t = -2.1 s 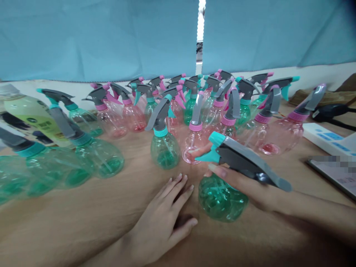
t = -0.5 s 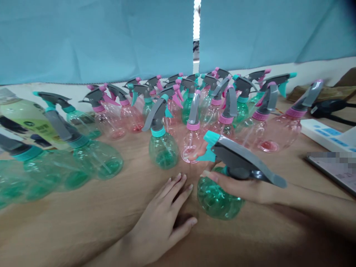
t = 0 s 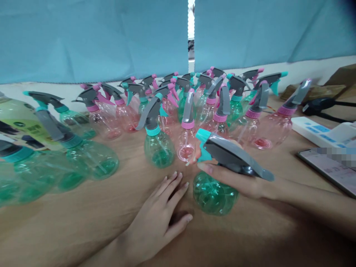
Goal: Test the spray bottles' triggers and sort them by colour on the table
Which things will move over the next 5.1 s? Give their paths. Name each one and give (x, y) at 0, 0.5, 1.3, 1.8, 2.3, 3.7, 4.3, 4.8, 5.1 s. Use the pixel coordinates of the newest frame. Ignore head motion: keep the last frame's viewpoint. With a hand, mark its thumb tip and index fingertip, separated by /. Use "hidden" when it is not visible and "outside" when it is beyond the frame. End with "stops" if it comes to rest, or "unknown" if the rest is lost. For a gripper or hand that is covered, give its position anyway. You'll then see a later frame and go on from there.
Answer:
green spray bottle: (218, 178) (219, 182) (218, 184) (218, 183) (217, 184) hidden (219, 186) (219, 188) (215, 186)
right hand: (201, 167)/(199, 167) (200, 170)/(195, 167) (198, 171)/(196, 172) (197, 169)/(189, 166) (200, 168)/(199, 173) unknown

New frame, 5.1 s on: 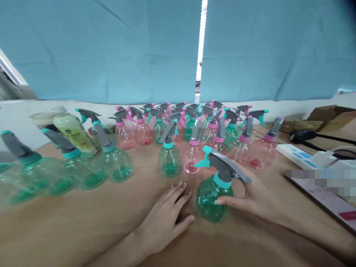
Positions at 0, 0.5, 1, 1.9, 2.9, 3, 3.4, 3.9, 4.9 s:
green spray bottle: (216, 188) (173, 192) (144, 166) (143, 157) stops
green spray bottle: (169, 152) (169, 152) (169, 152) (169, 152) (169, 152) (169, 152) (169, 153) (169, 167) (198, 193)
left hand: (193, 219)/(191, 193) (148, 221)/(154, 207) (122, 219)/(130, 222) (125, 216)/(129, 224) (127, 216)/(129, 225) (127, 217)/(130, 225) (125, 218)/(129, 226) (123, 214)/(127, 219) (199, 221)/(191, 185)
right hand: (215, 198)/(212, 167) (165, 202)/(170, 178) (131, 170)/(145, 152) (134, 162)/(147, 142) (169, 162)/(176, 149) (167, 159)/(177, 145) (162, 152)/(175, 147) (165, 171)/(172, 157) (209, 215)/(190, 183)

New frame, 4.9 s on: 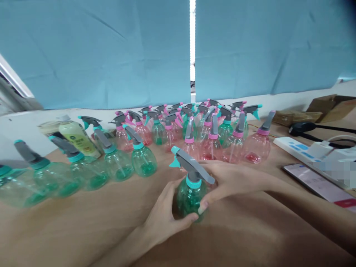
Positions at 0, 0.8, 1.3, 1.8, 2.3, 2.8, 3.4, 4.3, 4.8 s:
green spray bottle: (192, 188) (197, 178) (194, 171) (197, 167) (199, 165) (202, 164) stops
left hand: (194, 214)/(187, 181) (207, 213)/(193, 176) (207, 221)/(193, 176) (196, 209)/(190, 182) (195, 208)/(191, 183) (195, 209)/(192, 182) (196, 208)/(193, 186) stops
right hand: (200, 206)/(183, 178) (181, 173)/(178, 158) (187, 168)/(187, 170) (196, 166)/(186, 158) (192, 163)/(187, 159) (194, 159)/(199, 164) (193, 161)/(186, 153) (194, 162)/(191, 156) (196, 158)/(199, 161)

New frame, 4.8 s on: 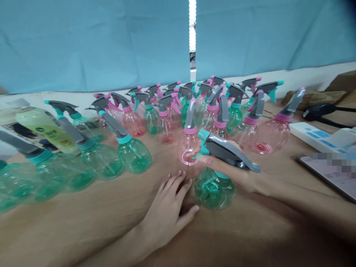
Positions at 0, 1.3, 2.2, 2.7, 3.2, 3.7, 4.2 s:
right hand: (199, 159)/(204, 162) (198, 163)/(193, 156) (197, 164)/(194, 157) (202, 158)/(218, 166) (198, 161)/(193, 151) (198, 162)/(192, 150) (197, 161)/(190, 149)

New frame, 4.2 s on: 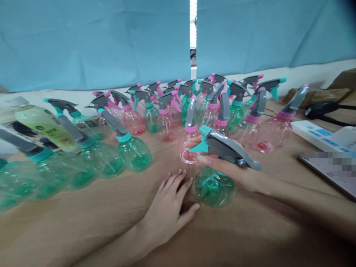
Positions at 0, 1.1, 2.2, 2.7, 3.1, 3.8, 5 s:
right hand: (198, 160)/(191, 147) (201, 160)/(188, 145) (209, 163)/(211, 163) (200, 160)/(192, 150) (200, 160)/(192, 148) (200, 159)/(192, 147) (199, 160)/(201, 157)

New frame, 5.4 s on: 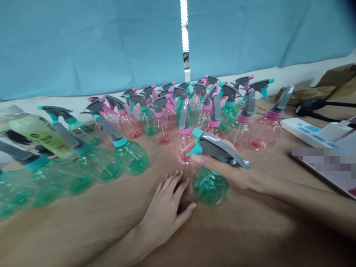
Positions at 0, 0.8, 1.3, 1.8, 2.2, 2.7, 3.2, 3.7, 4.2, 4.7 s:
green spray bottle: (213, 173) (210, 175) (189, 177) (156, 154) (157, 147) stops
pink spray bottle: (185, 137) (185, 137) (185, 137) (185, 137) (185, 137) (185, 137) (185, 137) (184, 141) (186, 144) (193, 176)
left hand: (193, 205)/(190, 181) (194, 204)/(190, 181) (174, 211)/(174, 191) (152, 213)/(154, 198) (152, 214)/(156, 198) (150, 212)/(155, 198) (144, 205)/(151, 199) (141, 203)/(149, 201) (142, 202)/(149, 200) (174, 208)/(170, 182)
right hand: (193, 160)/(194, 156) (201, 188)/(198, 151) (183, 188)/(187, 169) (148, 158)/(159, 144) (149, 148)/(157, 135) (171, 178)/(168, 153) (191, 148)/(198, 129) (176, 143)/(190, 127) (180, 148)/(191, 143) (196, 186)/(196, 174)

